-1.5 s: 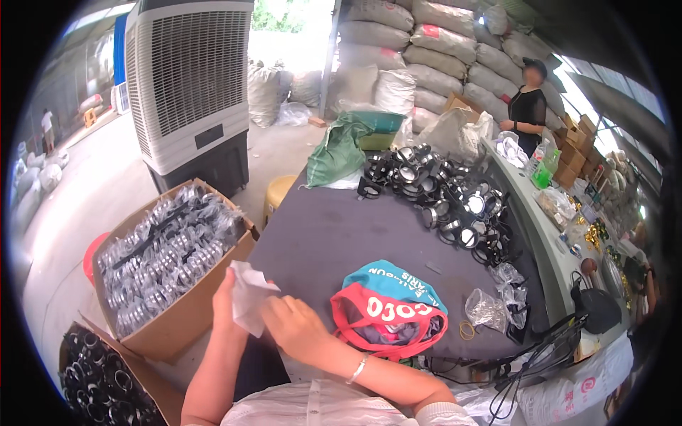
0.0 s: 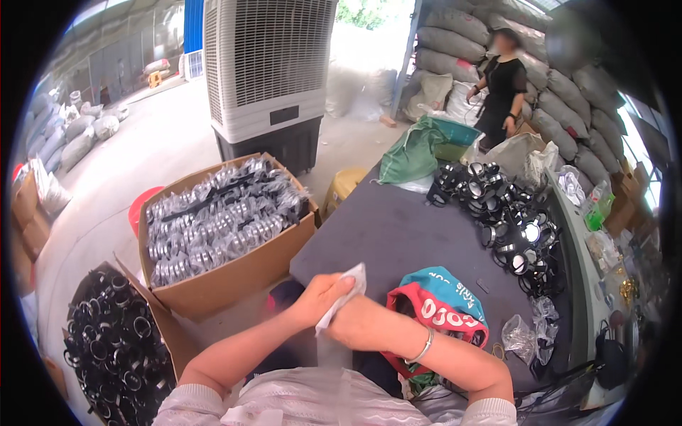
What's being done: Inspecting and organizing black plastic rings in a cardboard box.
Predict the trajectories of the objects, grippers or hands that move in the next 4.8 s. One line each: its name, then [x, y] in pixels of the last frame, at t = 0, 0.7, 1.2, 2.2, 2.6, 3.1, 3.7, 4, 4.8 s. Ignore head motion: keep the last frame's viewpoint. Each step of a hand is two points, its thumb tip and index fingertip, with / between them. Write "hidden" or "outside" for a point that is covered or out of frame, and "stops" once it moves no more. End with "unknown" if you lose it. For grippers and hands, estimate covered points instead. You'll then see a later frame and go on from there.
white wet wipe: [346, 293] [342, 281] [293, 256] [355, 322] [328, 283] [363, 276] [358, 269] [358, 280] [317, 275]
left hand: [352, 281]/[358, 294] [353, 273]/[340, 281] [282, 223]/[301, 233] [371, 302]/[361, 313] [322, 255]/[332, 270] [352, 266]/[371, 271] [343, 270]/[372, 268] [341, 283]/[359, 277] [306, 246]/[320, 257]
right hand: [333, 331]/[328, 328] [316, 327]/[309, 322] [335, 316]/[337, 310] [334, 358]/[330, 348] [363, 339]/[349, 328] [321, 335]/[339, 269] [331, 309]/[342, 274] [303, 352]/[315, 291] [360, 315]/[355, 281]

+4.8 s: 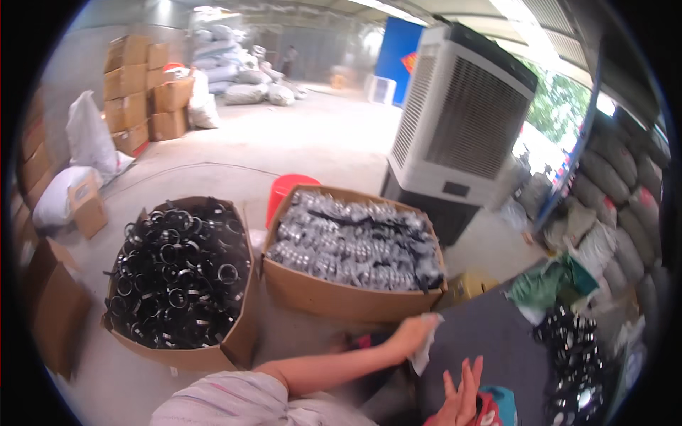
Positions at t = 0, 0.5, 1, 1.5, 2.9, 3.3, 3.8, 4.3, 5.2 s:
white wet wipe: [424, 343] [433, 352] [461, 364] [438, 373] [448, 387] [440, 375] [456, 377] [432, 358] [450, 362]
left hand: [434, 316]/[435, 330] [438, 331]/[445, 341] [413, 313]/[441, 341] [424, 370]/[449, 391] [400, 422]/[413, 421] [438, 371]/[468, 346] [441, 407]/[478, 355] [425, 340]/[448, 360] [444, 353]/[463, 368]
right hand: [456, 394]/[467, 366] [431, 372]/[438, 364] [474, 380]/[472, 377] [439, 373]/[444, 377] [468, 376]/[447, 381] [422, 380]/[430, 383] [479, 371]/[462, 380] [424, 378]/[442, 367] [427, 379]/[454, 365]

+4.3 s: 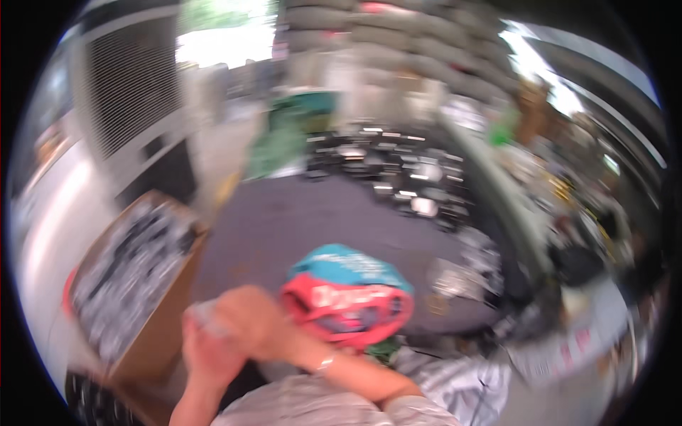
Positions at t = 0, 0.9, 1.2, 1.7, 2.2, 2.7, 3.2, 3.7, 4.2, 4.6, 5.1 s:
white wet wipe: [210, 317] [234, 299] [224, 300] [256, 295] [286, 297] [248, 289] [239, 308] [249, 320] [229, 321] [237, 332] [240, 312]
left hand: [187, 312]/[226, 302] [221, 297]/[257, 287] [212, 287]/[229, 279] [193, 290]/[246, 281] [209, 321]/[272, 308] [267, 330]/[277, 303] [264, 334]/[264, 312] [261, 345]/[265, 327] [251, 362]/[252, 351] [241, 378]/[238, 369] [238, 369]/[233, 351]
right hand: [229, 336]/[222, 316] [234, 333]/[234, 301] [229, 335]/[237, 286] [225, 355]/[210, 305] [293, 243]/[284, 267] [230, 308]/[223, 307] [208, 345]/[204, 336] [217, 285]/[237, 301] [211, 293]/[221, 303] [217, 321]/[233, 323] [237, 301]/[224, 279]

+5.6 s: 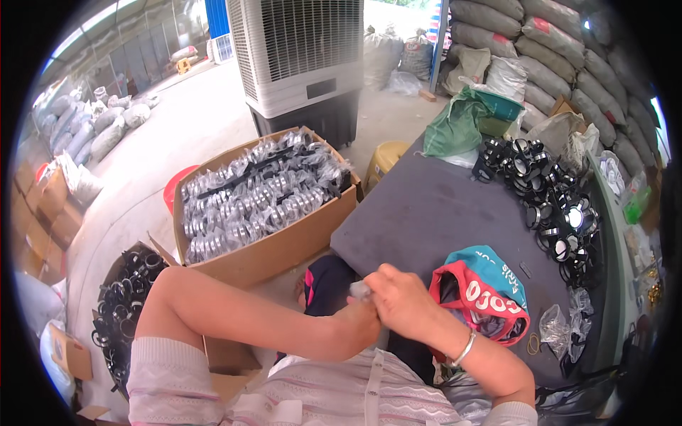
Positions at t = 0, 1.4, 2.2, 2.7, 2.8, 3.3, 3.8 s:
white wet wipe: [361, 291] [374, 279] [369, 301] [386, 288] [385, 288] [407, 279] [392, 275]
left hand: [359, 334]/[359, 325] [356, 329]/[357, 319] [376, 323]/[401, 305] [365, 317]/[364, 308] [353, 317]/[356, 306] [367, 314]/[379, 302] [375, 332]/[383, 323]
right hand: [373, 294]/[374, 289] [387, 287]/[380, 274] [374, 298]/[371, 289] [391, 287]/[388, 282] [388, 291]/[388, 284] [415, 273]/[413, 262] [393, 271]/[387, 270]

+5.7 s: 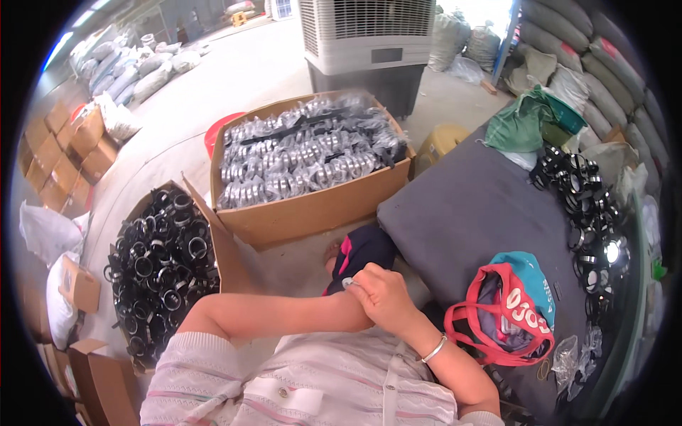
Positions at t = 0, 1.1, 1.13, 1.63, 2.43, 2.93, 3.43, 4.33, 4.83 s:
white wet wipe: [350, 283] [401, 249] [402, 252] [411, 273] [395, 261] [428, 265] [389, 218] [425, 283] [396, 258]
left hand: [377, 321]/[386, 316] [382, 230]/[397, 233] [384, 234]/[398, 237] [397, 252]/[390, 255] [381, 254]/[381, 251] [404, 237]/[412, 247] [386, 188]/[389, 196] [419, 317]/[435, 308] [379, 250]/[387, 251]
right hand: [356, 282]/[363, 283] [436, 255]/[439, 244] [429, 257]/[434, 244] [452, 242]/[442, 259] [475, 239]/[438, 231] [363, 305]/[392, 245] [375, 307]/[375, 279] [371, 303]/[365, 288] [375, 319]/[374, 299]

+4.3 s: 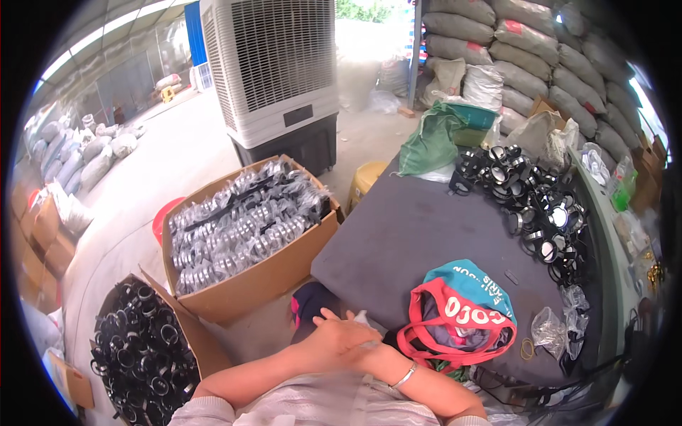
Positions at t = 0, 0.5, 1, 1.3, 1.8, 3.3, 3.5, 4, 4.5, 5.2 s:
white wet wipe: [362, 318] [332, 305] [360, 321] [330, 313] [359, 307] [336, 304] [352, 292] [369, 269] [306, 335] [313, 291]
left hand: [366, 349]/[379, 337] [314, 303]/[321, 301] [350, 329]/[363, 318] [338, 310]/[348, 305] [369, 306]/[353, 310] [344, 302]/[346, 271] [317, 278]/[374, 284] [348, 309]/[365, 275] [360, 286]/[366, 258] [354, 272]/[351, 252]
right hand: [326, 348]/[317, 337] [330, 360]/[324, 344] [337, 363]/[333, 352] [339, 360]/[337, 349] [340, 343]/[337, 338] [335, 313]/[331, 281] [346, 298]/[350, 281] [372, 263]/[364, 255] [308, 333]/[297, 318] [323, 296]/[317, 277]

